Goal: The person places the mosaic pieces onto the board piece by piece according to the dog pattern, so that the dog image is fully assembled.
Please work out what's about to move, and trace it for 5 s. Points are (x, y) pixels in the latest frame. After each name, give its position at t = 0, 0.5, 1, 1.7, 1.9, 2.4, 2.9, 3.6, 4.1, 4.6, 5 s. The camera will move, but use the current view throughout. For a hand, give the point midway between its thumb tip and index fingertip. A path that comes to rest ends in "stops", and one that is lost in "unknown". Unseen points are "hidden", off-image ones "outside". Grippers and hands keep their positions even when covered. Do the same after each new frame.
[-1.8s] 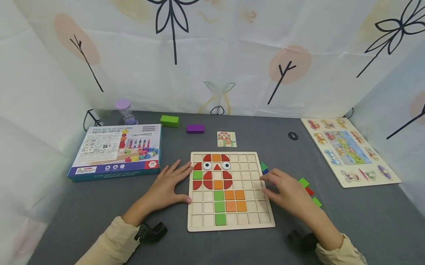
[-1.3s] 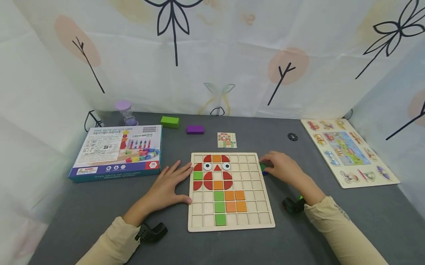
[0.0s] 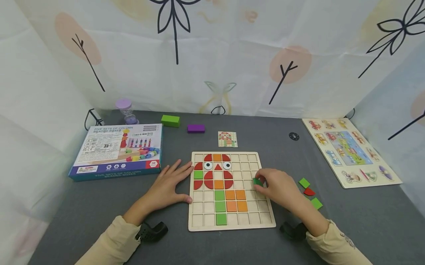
dark green quarter-circle tile: (257, 182) (252, 193) stops
light green square tile: (304, 183) (304, 183) (304, 183) (304, 183) (304, 183) (302, 181) (301, 179) (256, 204) stops
right hand: (252, 184) (245, 197) (245, 199) (264, 195) (253, 200) (283, 182) (296, 182) (252, 207) (249, 209) (291, 202) (298, 205)

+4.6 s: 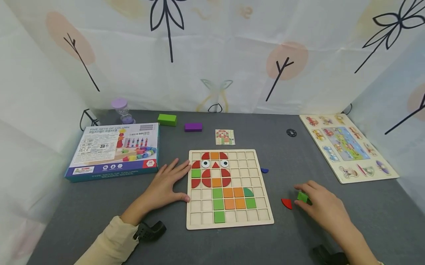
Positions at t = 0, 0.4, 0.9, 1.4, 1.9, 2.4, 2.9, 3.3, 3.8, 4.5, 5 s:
light green square tile: (302, 197) (302, 197) (279, 202) (255, 214) stops
red quarter-circle tile: (307, 188) (307, 188) (307, 188) (307, 188) (307, 188) (307, 188) (307, 188) (300, 187) (298, 184) (239, 161) (233, 162)
right hand: (289, 198) (296, 202) (272, 205) (247, 219) (247, 219) (297, 191) (301, 192) (296, 189) (292, 189) (232, 164) (227, 165)

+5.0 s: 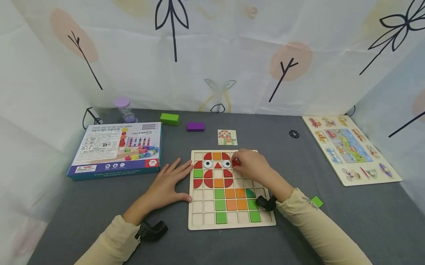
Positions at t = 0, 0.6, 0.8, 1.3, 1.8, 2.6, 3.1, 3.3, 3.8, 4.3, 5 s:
light green square tile: (317, 202) (317, 202) (317, 202) (306, 194) (247, 171) (238, 173) stops
red quarter-circle tile: (289, 205) (289, 205) (289, 205) (289, 205) (289, 205) (289, 205) (289, 205) (289, 204) (289, 203) (247, 183) (240, 182)
right hand: (229, 165) (292, 187) (307, 201) (299, 197) (240, 173) (240, 172) (285, 201) (286, 209) (284, 206) (243, 186) (240, 179)

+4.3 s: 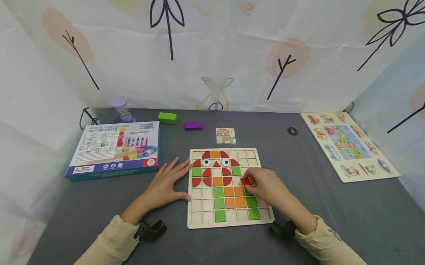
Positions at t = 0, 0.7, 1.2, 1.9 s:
small blue tile: (266, 169) (266, 169) (266, 169) (267, 178)
right hand: (242, 185) (238, 177) (264, 171) (262, 181)

